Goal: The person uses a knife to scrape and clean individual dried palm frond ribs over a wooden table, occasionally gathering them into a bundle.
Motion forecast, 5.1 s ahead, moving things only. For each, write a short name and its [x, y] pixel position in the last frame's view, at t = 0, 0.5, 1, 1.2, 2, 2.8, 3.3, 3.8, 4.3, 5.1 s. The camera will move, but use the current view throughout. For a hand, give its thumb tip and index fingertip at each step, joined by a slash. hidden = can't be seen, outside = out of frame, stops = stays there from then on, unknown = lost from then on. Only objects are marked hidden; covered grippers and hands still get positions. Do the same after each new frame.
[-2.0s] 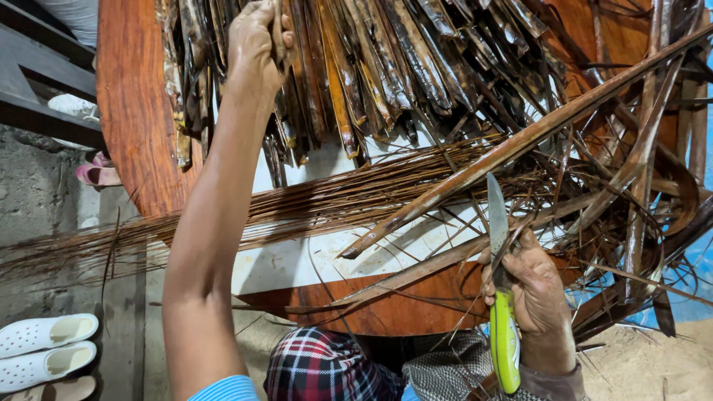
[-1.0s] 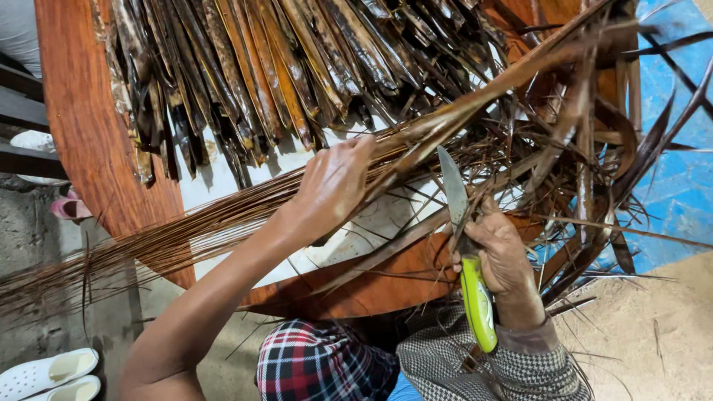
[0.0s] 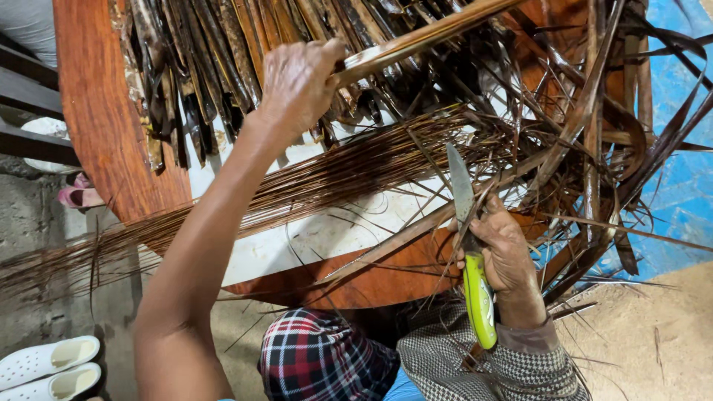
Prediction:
knife with lime-green handle: [471, 247] [470, 248] [440, 227] [431, 219] [422, 219] [430, 186] [484, 157] [472, 179] [469, 181] [496, 167]
long brown palm leaflet: [446, 31] [442, 42] [441, 68] [436, 61] [408, 66] hidden hidden [506, 104] stops
dark brown palm leaflet: [435, 31] [431, 44] [427, 52] [434, 65] [426, 66] [456, 56] [447, 97] [400, 137] [386, 155] [346, 187]
left hand: [330, 69]/[332, 59] [346, 85]/[344, 91] [347, 119]/[347, 118] [350, 125]/[350, 123] [347, 126]/[346, 126] [380, 156]/[385, 157] [310, 195]/[310, 192] [383, 155]/[384, 154] [409, 148]/[411, 144] [391, 165]/[393, 166]
right hand: [470, 222]/[479, 209] [469, 222]/[470, 206] [429, 192]/[418, 159] [415, 180]/[408, 147] [406, 181]/[398, 149] [411, 149]/[407, 127] [467, 120]/[468, 101] [451, 140]/[458, 117] [465, 140]/[472, 118] [490, 128]/[498, 108]

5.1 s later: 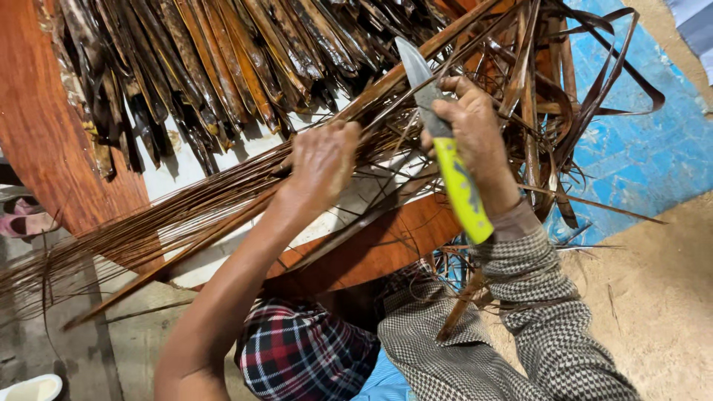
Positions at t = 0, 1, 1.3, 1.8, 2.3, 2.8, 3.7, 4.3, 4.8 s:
knife with lime-green handle: [443, 140] [439, 141] [508, 75] [460, 115] [470, 113] [447, 188] [492, 173] [440, 187] [432, 189]
dark brown palm leaflet: [306, 173] [341, 125] [400, 104] [391, 119] [352, 102] [281, 95] [314, 90] [357, 92] [373, 89]
left hand: [348, 148]/[350, 149] [362, 130]/[365, 109] [322, 167]/[321, 162] [339, 168]/[338, 167] [342, 127]/[347, 131] [307, 99]/[303, 101] [320, 95]/[330, 82] [333, 76]/[335, 86] [358, 97]/[358, 95]
right hand: [433, 104]/[439, 85] [426, 102]/[416, 116] [509, 28]/[508, 33] [448, 73]/[445, 66] [461, 68]/[444, 42] [432, 155]/[426, 126] [467, 134]/[449, 117] [427, 151]/[420, 120] [415, 151]/[415, 127]

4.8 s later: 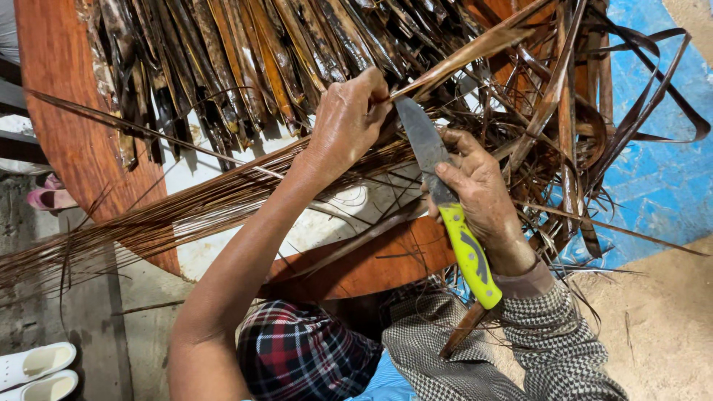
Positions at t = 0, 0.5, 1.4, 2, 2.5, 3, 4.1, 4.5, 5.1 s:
knife with lime-green handle: [448, 204] [443, 187] [467, 181] [489, 202] [406, 215] [370, 260] [489, 175] [504, 179] [503, 196]
dark brown palm leaflet: [396, 97] [399, 101] [347, 142] [260, 180] [267, 213] [276, 215] [423, 104] [439, 104] [413, 132]
left hand: [379, 104]/[379, 102] [395, 124]/[389, 111] [358, 129]/[361, 129] [335, 127]/[320, 131] [297, 143]/[297, 138] [262, 143]/[262, 145] [292, 162]/[301, 154] [327, 186]/[307, 185] [296, 149]/[285, 131]
right hand: [434, 164]/[435, 139] [436, 148]/[435, 125] [457, 144]/[456, 121] [483, 171]/[488, 148] [388, 193]/[387, 171] [321, 263]/[328, 206] [469, 161]/[487, 120] [486, 163]/[512, 119] [481, 176]/[510, 130]

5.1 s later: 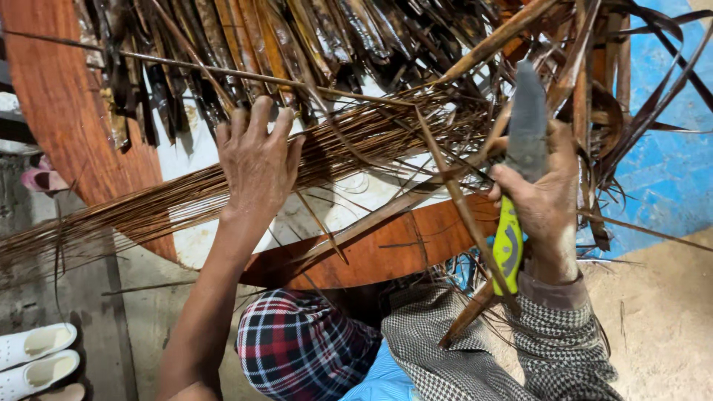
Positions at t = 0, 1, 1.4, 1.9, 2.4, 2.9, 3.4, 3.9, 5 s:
knife with lime-green handle: [515, 187] [471, 269] [456, 249] [453, 244] [425, 237] [402, 238] [404, 242] [404, 238] [405, 192]
long brown palm leaflet: [496, 42] [496, 42] [496, 42] [508, 24] [454, 48] [442, 65] [442, 67] [413, 62] [395, 96]
dark brown palm leaflet: [421, 117] [471, 156] [493, 172] stops
right hand: [492, 166]/[526, 117] [453, 241]/[432, 217] [441, 215]/[435, 182] [440, 209]/[433, 179] [414, 201]/[408, 150] [387, 205]/[374, 153] [386, 209]/[373, 162] [377, 205]/[360, 159] [387, 160]/[384, 120]

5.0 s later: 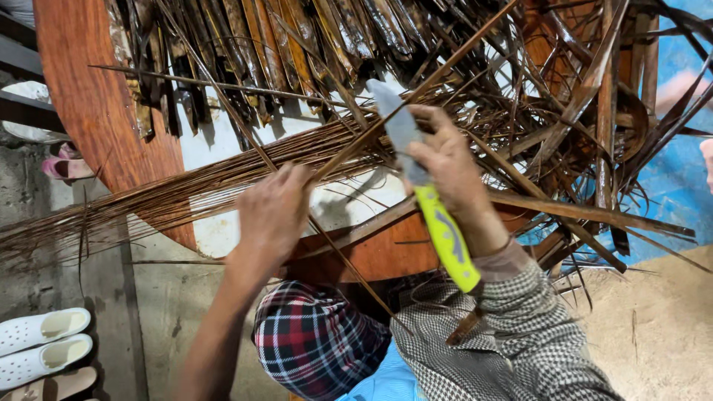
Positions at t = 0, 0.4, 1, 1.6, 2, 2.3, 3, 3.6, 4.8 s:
knife with lime-green handle: [424, 187] [439, 188] [442, 189] [450, 184] [452, 178] [485, 162] [476, 185] [495, 143] [469, 152]
long brown palm leaflet: [418, 91] [407, 113] [397, 128] [385, 131] [366, 151] [331, 178] [353, 148] [391, 146] [443, 87]
left hand: [311, 188]/[309, 188] [330, 171]/[325, 172] [346, 160]/[345, 160] [379, 136]/[376, 138] [375, 146]/[373, 140] [363, 160]/[361, 159] [362, 148]/[359, 148] [354, 182]/[351, 175] [338, 165]/[336, 160]
right hand: [408, 154]/[406, 116] [417, 156]/[416, 115] [437, 146]/[440, 102] [436, 142]/[432, 103] [445, 135]/[446, 94] [477, 118]/[484, 81] [463, 140]/[463, 98] [487, 105]/[486, 74] [464, 110]/[462, 95]

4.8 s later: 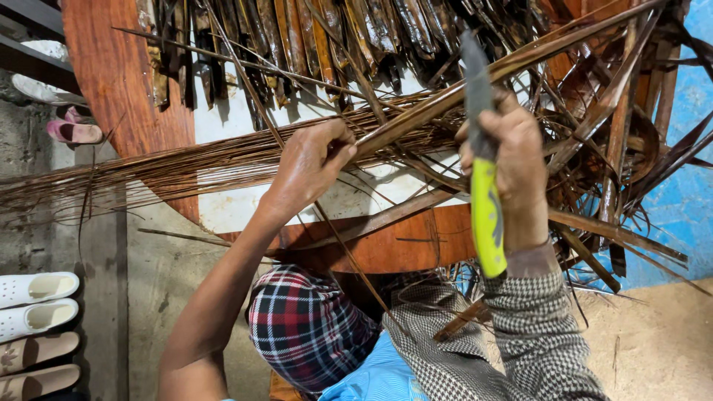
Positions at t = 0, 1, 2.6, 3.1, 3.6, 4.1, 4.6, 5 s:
knife with lime-green handle: [483, 156] [504, 190] [429, 248] [468, 213] [419, 191] [396, 199] [404, 199] [403, 196]
long brown palm leaflet: [468, 87] [505, 66] [536, 63] stops
thin palm rib: hidden hidden hidden [399, 24] [448, 52] [427, 71] [449, 75] [442, 88]
left hand: [351, 154]/[351, 148] [382, 133]/[385, 124] unknown
right hand: [484, 113]/[484, 98] [460, 185]/[450, 141] [382, 242]/[374, 216] [461, 191]/[456, 168] [412, 156]/[404, 115] [380, 171]/[370, 143] [388, 165]/[378, 142] [389, 169]/[374, 139]

